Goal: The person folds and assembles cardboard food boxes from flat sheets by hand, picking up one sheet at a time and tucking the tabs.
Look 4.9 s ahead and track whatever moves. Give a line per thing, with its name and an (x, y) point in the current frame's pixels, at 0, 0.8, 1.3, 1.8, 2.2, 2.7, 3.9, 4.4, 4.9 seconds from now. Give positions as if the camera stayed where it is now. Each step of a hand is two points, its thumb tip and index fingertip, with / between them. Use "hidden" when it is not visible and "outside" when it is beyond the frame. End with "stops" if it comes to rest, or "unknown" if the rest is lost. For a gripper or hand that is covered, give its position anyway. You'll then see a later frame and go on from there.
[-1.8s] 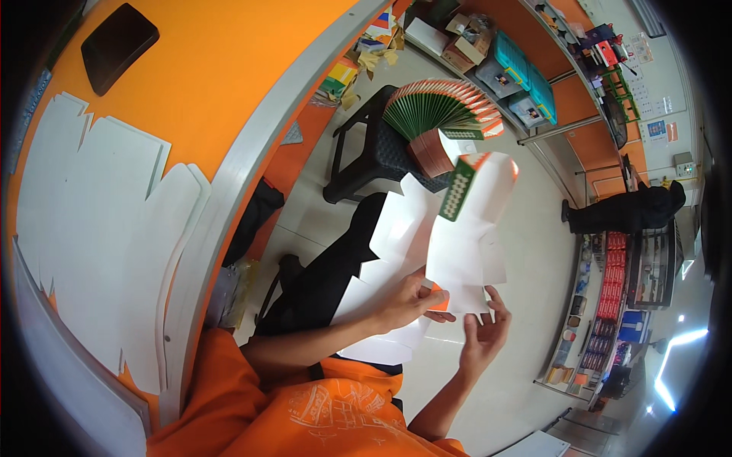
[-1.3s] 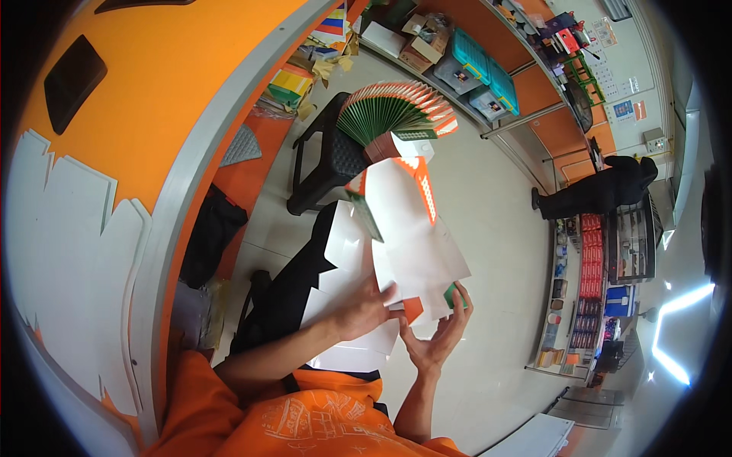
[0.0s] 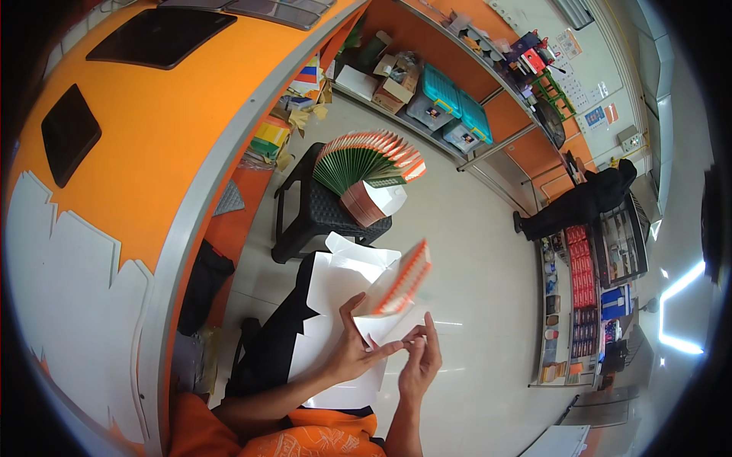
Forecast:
folded printed cardboard food box: (389, 299) (398, 283) (368, 294) (377, 295) (374, 297) (365, 300) (362, 311) (380, 300) (417, 301)
left hand: (402, 348)/(363, 295) (394, 352)/(373, 319) (401, 360)/(400, 335) (391, 355)/(397, 340) (384, 348)/(390, 333) (383, 344)/(389, 334) (400, 352)/(404, 333) (421, 377)/(420, 331) (392, 347)/(388, 325)
right hand: (412, 337)/(426, 313) (425, 319)/(419, 313) (411, 335)/(401, 326) (415, 334)/(402, 335) (413, 338)/(401, 337) (409, 339)/(400, 335) (406, 345)/(406, 345) (420, 341)/(417, 340) (452, 332)/(453, 336)

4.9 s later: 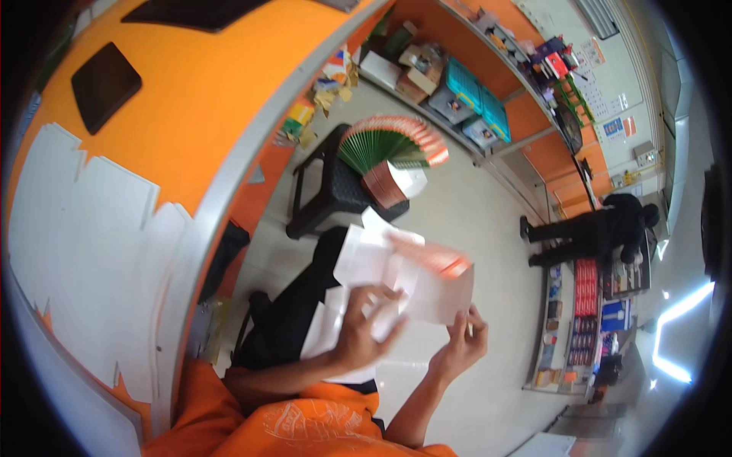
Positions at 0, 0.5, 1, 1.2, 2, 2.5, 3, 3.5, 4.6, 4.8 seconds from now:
folded printed cardboard food box: (429, 280) (416, 278) (410, 286) (394, 275) (391, 266) (394, 268) (393, 268) (405, 274) (404, 301) (407, 307)
left hand: (403, 321)/(401, 299) (385, 288)/(387, 295) (382, 300)/(376, 271) (362, 304)/(355, 285) (353, 302)/(349, 301) (351, 301)/(349, 298) (356, 299)/(360, 296) (359, 301)/(361, 297) (362, 305)/(353, 283) (358, 309)/(355, 286)
right hand: (461, 312)/(460, 317) (413, 335)/(434, 321) (387, 313)/(389, 307) (378, 310)/(379, 307) (372, 305)/(372, 302) (369, 305)/(367, 304) (368, 303)/(368, 301) (372, 301)/(369, 298) (366, 313)/(365, 307) (364, 318)/(362, 313)

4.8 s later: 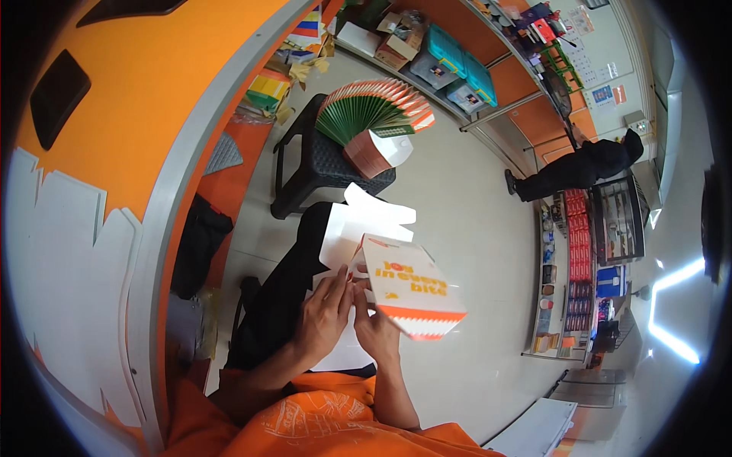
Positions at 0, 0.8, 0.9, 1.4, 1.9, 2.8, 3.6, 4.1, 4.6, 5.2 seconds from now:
folded printed cardboard food box: (403, 286) (365, 273) (366, 260) (370, 284) (363, 278) (461, 276) (394, 116) stops
left hand: (350, 291)/(345, 267) (348, 290)/(346, 270) (346, 289)/(343, 270) (349, 288)/(352, 261) (343, 277)/(345, 279) (401, 119)/(399, 86) (384, 91)/(381, 76) (391, 93)/(381, 74) (395, 96)/(383, 73) (394, 97)/(393, 75)
right hand: (357, 299)/(355, 294) (404, 299)/(414, 273) (404, 297)/(415, 270) (411, 302)/(407, 276) (385, 319)/(427, 277) (429, 292)/(477, 266) (377, 150)/(419, 104) (361, 150)/(407, 103) (381, 131)/(407, 110) (377, 137)/(393, 117)

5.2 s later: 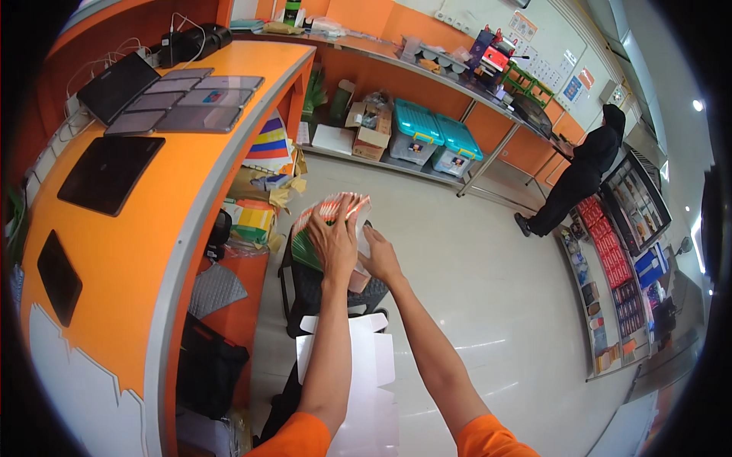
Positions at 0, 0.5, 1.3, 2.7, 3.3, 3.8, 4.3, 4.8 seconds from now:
folded printed cardboard food box: (361, 234) (362, 249) stops
printed cardboard food box sheet: (364, 386) (364, 386) (342, 402) (332, 405) (347, 402) (327, 394) (319, 385) (324, 378)
left hand: (355, 217)/(347, 195) (363, 207)/(330, 178) (307, 420)/(291, 404) (291, 427)/(282, 417) (288, 443)/(309, 429) (328, 451)/(329, 434) (335, 448)/(330, 432) (339, 451)/(332, 426)
right hand: (358, 253)/(369, 229) (395, 407)/(397, 391) (374, 415)/(381, 401) (371, 420)/(379, 408) (387, 417)/(392, 404) (377, 416)/(386, 402) (356, 433)/(365, 408) (357, 433)/(369, 406)

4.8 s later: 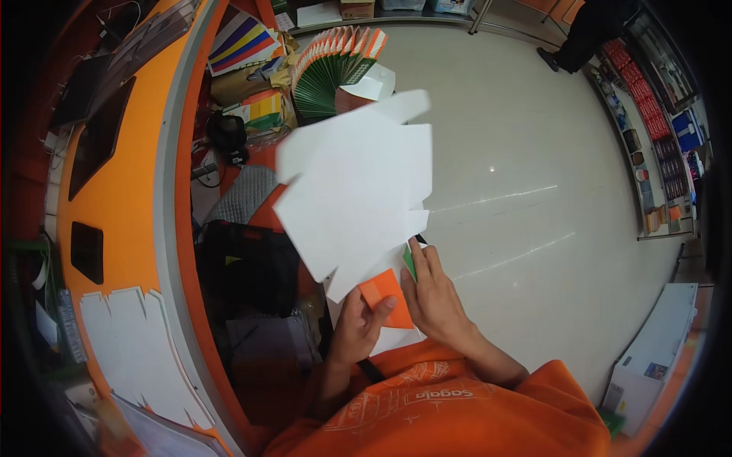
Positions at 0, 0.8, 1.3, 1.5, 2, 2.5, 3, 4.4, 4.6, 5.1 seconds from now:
printed cardboard food box sheet: (360, 219) (349, 240) (345, 243) (355, 265) (359, 259) (365, 249) (361, 252) (363, 238) (338, 267) (325, 253)
left hand: (392, 304)/(382, 275) (298, 294)/(326, 253) (345, 273)/(349, 265) (358, 294)/(360, 279) (351, 287)/(364, 277) (349, 277)/(365, 266) (345, 282)/(362, 269) (367, 300)/(344, 280) (391, 282)/(363, 255) (376, 287)/(359, 266)
right hand: (408, 278)/(415, 240) (410, 283)/(411, 244) (407, 297)/(397, 253) (414, 289)/(411, 246) (417, 287)/(405, 259) (422, 273)/(419, 261) (422, 279)/(407, 253) (399, 266)/(398, 254) (383, 292)/(376, 275) (397, 278)/(397, 266)

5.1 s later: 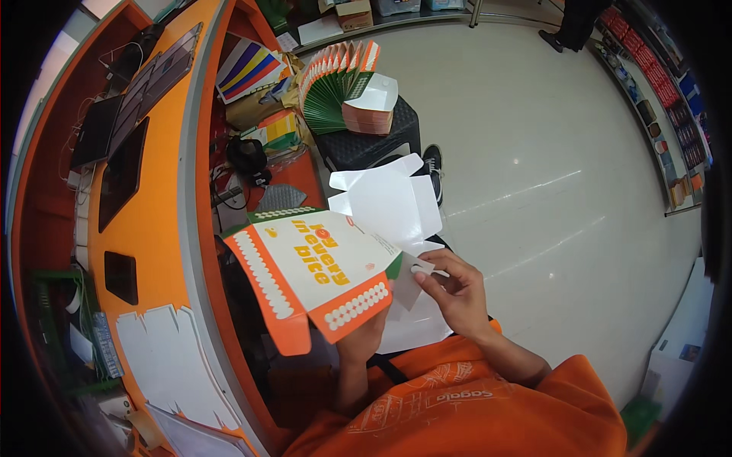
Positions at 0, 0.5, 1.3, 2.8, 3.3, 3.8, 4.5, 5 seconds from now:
printed cardboard food box sheet: (343, 263) (326, 285) (336, 313) (369, 246) (404, 262) (421, 273) (419, 266) (423, 263)
left hand: (395, 291)/(377, 273) (385, 309)/(367, 289) (406, 327)/(386, 299) (338, 281)/(335, 285) (367, 284)/(359, 273) (362, 284)/(359, 274) (362, 287)/(358, 272) (365, 290)/(360, 279)
right hand: (414, 281)/(413, 270) (399, 290)/(395, 279) (407, 300)/(402, 289) (412, 251)/(421, 237) (370, 262)/(374, 257) (383, 293)/(385, 272) (389, 289)/(388, 267) (395, 282)/(397, 253)

